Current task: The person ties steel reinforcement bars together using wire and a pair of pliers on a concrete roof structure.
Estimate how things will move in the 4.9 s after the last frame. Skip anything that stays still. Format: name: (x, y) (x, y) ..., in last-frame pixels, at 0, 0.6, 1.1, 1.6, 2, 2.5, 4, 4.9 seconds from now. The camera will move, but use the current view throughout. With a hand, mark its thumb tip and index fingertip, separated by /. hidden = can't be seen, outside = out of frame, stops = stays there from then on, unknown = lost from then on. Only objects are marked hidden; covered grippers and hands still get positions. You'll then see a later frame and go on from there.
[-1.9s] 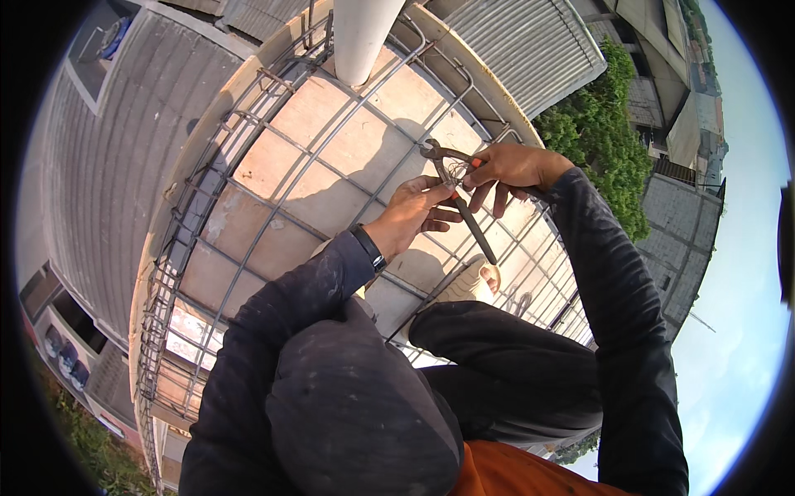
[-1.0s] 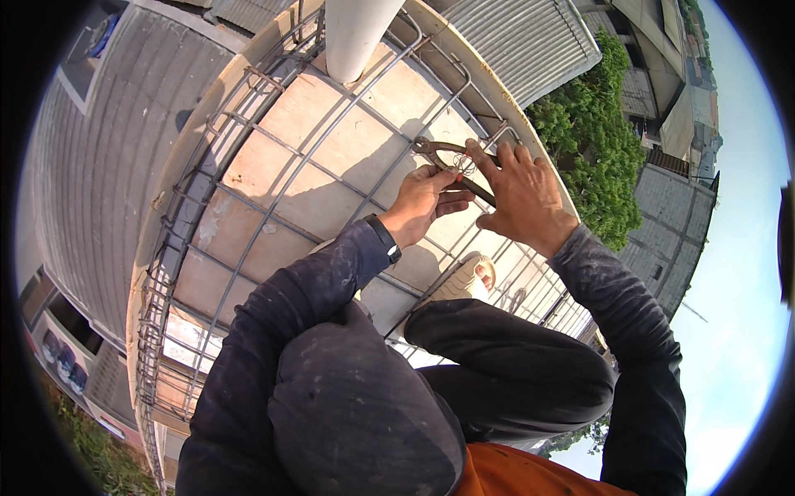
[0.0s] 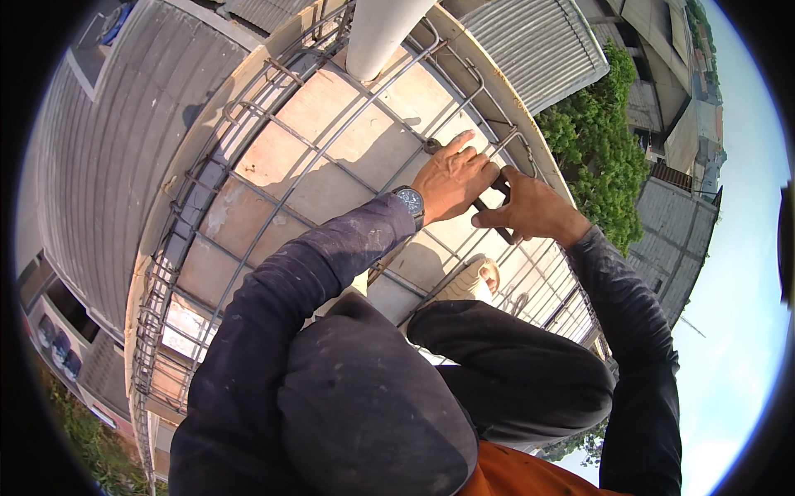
steel pincer pliers with orange-banded handles: (487, 188) (490, 187) (473, 175) (477, 183) (479, 232) (460, 223) stops
small coil of thin tie wire: hidden hidden hidden (417, 152) (370, 179) (390, 174) (338, 103) (351, 103)
left hand: (474, 180)/(488, 162) (479, 183)/(494, 166) (441, 182)/(456, 154) (424, 160)/(412, 158) (378, 163)/(386, 174) (415, 175)/(405, 167) (346, 100)/(343, 90) (358, 97)/(356, 91)
right hand: (487, 208)/(497, 195) (506, 185)/(510, 192) (505, 208)/(510, 211) (484, 213)/(499, 220) (489, 250)/(504, 227) (438, 159)/(422, 167) (388, 104)/(389, 98) (385, 106)/(389, 104)

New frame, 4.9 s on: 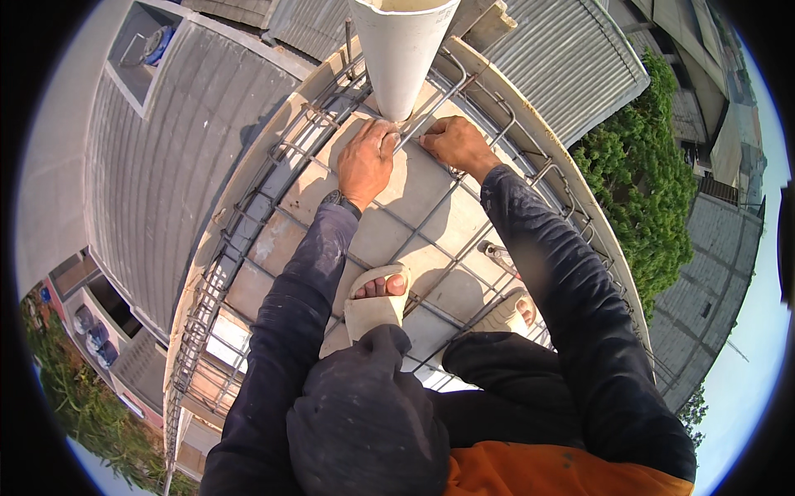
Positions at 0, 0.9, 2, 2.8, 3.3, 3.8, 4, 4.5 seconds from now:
steel pincer pliers with orange-banded handles: (499, 258) (499, 258) hidden (515, 265) (517, 245) (471, 167) (467, 163) (452, 161)
small coil of thin tie wire: (389, 140) (399, 158) (412, 126) (441, 119) stops
left hand: (393, 136)/(391, 129) (407, 152)/(406, 130) (396, 143)/(402, 127) (399, 144)/(407, 133) (403, 140)/(408, 133) (403, 142)/(405, 133) (405, 145)/(407, 134) (407, 154)/(404, 126)
right hand: (422, 142)/(426, 139) (413, 133)/(417, 144) (412, 137)/(417, 145) (519, 287)/(527, 259) (507, 259)/(506, 244) (481, 179)/(466, 162) (473, 170)/(465, 160) (443, 163)/(462, 176)

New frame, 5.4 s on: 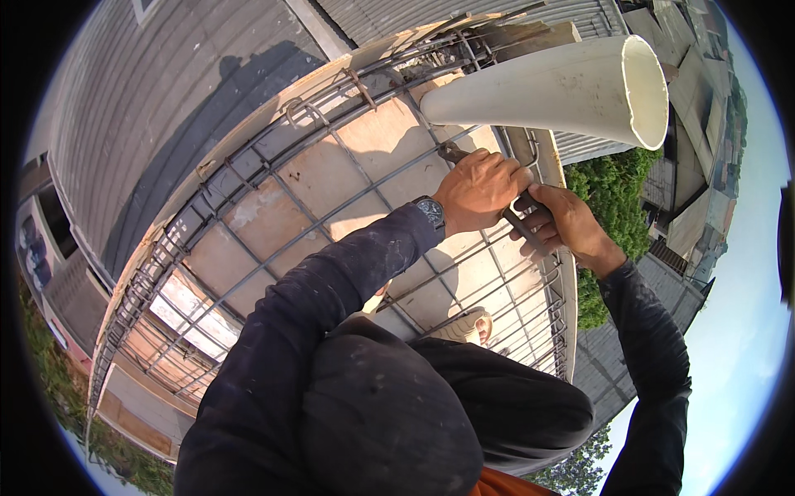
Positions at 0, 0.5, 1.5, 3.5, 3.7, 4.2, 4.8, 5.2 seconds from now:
steel pincer pliers with orange-banded handles: (513, 208) (527, 172) (490, 185) (486, 193) (487, 184) (483, 192) (497, 169) (487, 193)
left hand: (504, 194)/(516, 179) (505, 181)/(515, 150) (395, 170)/(405, 152) (396, 169)/(408, 151) (393, 171)/(406, 151) (397, 169)/(410, 151) (393, 167)/(406, 149) (465, 200)/(492, 165)
right hand: (533, 190)/(524, 201) (556, 176)/(546, 148) (505, 222)/(503, 200) (512, 206)/(496, 203) (504, 233)/(511, 188) (519, 201)/(486, 213) (522, 195)/(527, 170) (521, 196)/(494, 216)

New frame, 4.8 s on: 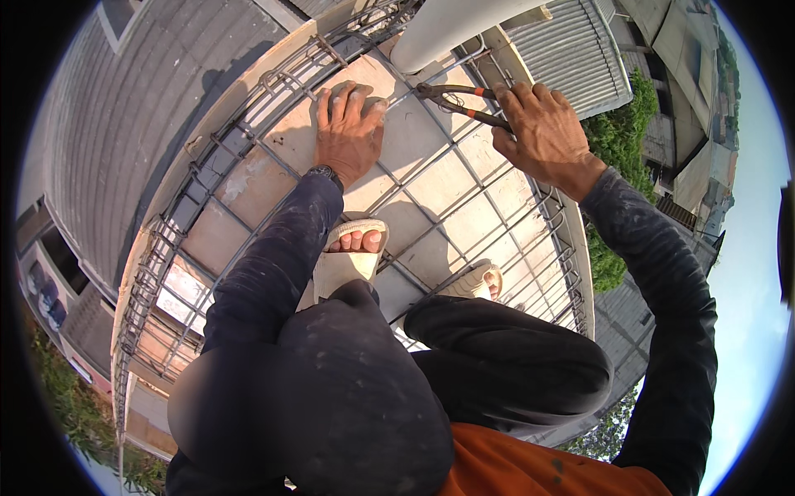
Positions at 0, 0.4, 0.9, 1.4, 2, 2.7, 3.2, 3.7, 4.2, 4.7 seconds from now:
steel pincer pliers with orange-banded handles: (473, 103) (469, 130) (492, 130) (499, 119) (482, 108) (478, 253) stops
small coil of thin tie wire: hidden hidden hidden hidden hidden (349, 170) (404, 194) (420, 221) (423, 180) (509, 204)
left hand: (375, 122)/(384, 103) (450, 143)/(469, 102) (478, 129)/(486, 112) (480, 116)/(483, 110) (450, 106)/(453, 106) (361, 162)/(361, 153) (414, 188)/(410, 182) (421, 233)/(417, 229) (443, 191)/(434, 180) (458, 184)/(452, 175)
right hand: (504, 126)/(505, 102) (504, 129)/(481, 155) (503, 155)/(509, 123) (504, 141)/(508, 98) (505, 126)/(521, 117) (489, 276)/(493, 253) (430, 207)/(416, 195) (455, 185)/(443, 188) (453, 193)/(449, 202) (509, 207)/(503, 200)

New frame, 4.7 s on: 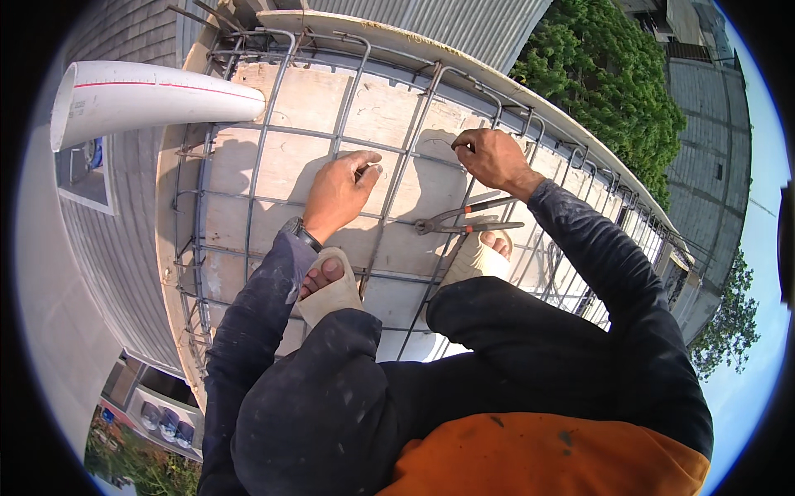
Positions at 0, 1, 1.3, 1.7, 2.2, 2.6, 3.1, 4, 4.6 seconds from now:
steel pincer pliers with orange-banded handles: (466, 219) (466, 219) (466, 219) (466, 219) (466, 219) (466, 219) (466, 219) (459, 217) (451, 190)
small coil of thin tie wire: (462, 146) (438, 152) (429, 150) (431, 190) (417, 179) (392, 138) (447, 138) (452, 169) (448, 182)
left hand: (378, 168)/(375, 161) (395, 169)/(390, 154) (395, 165)/(395, 157) (406, 158)/(404, 154) (417, 178)/(407, 154) (403, 146)/(394, 148) (393, 122)/(394, 111) (410, 157)/(415, 148) (441, 174)/(451, 184)
right hand: (462, 150)/(456, 146) (443, 150)/(435, 152) (435, 149)/(429, 147) (423, 175)/(417, 172) (418, 152)/(420, 164) (420, 155)/(427, 153) (419, 150)/(417, 165) (469, 222)/(461, 202) (464, 187)/(478, 175)

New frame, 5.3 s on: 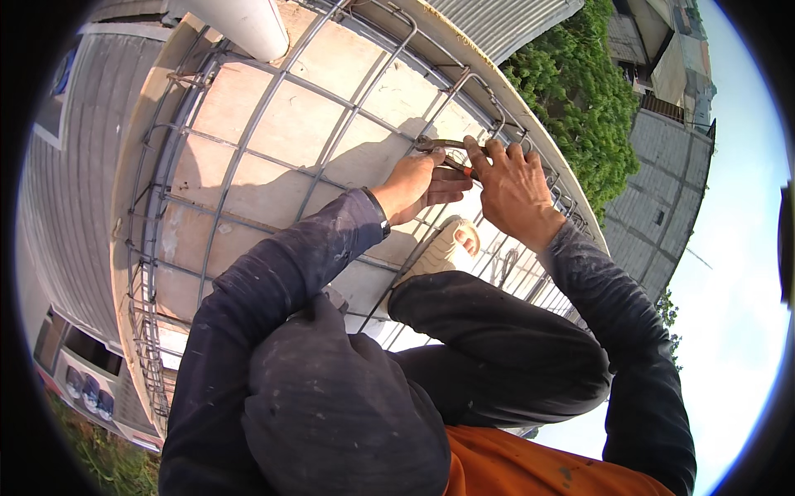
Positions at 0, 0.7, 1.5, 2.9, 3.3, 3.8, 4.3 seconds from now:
steel pincer pliers with orange-banded handles: (463, 159) (481, 187) (486, 182) (466, 193) stops
small coil of thin tie wire: (452, 157) hidden hidden (347, 204) (341, 206) (324, 225) (300, 201)
left hand: (444, 149)/(457, 157) (461, 181)/(470, 163) (465, 174)/(478, 163) (350, 210)/(350, 204) (325, 204)/(329, 197) (342, 235)/(339, 235) (317, 205)/(309, 182)
right hand: (489, 182)/(476, 141) (487, 206)/(499, 171) (493, 204)/(509, 176) (385, 199)/(377, 197) (350, 176)/(342, 189) (326, 162)/(316, 178) (313, 189)/(320, 184)

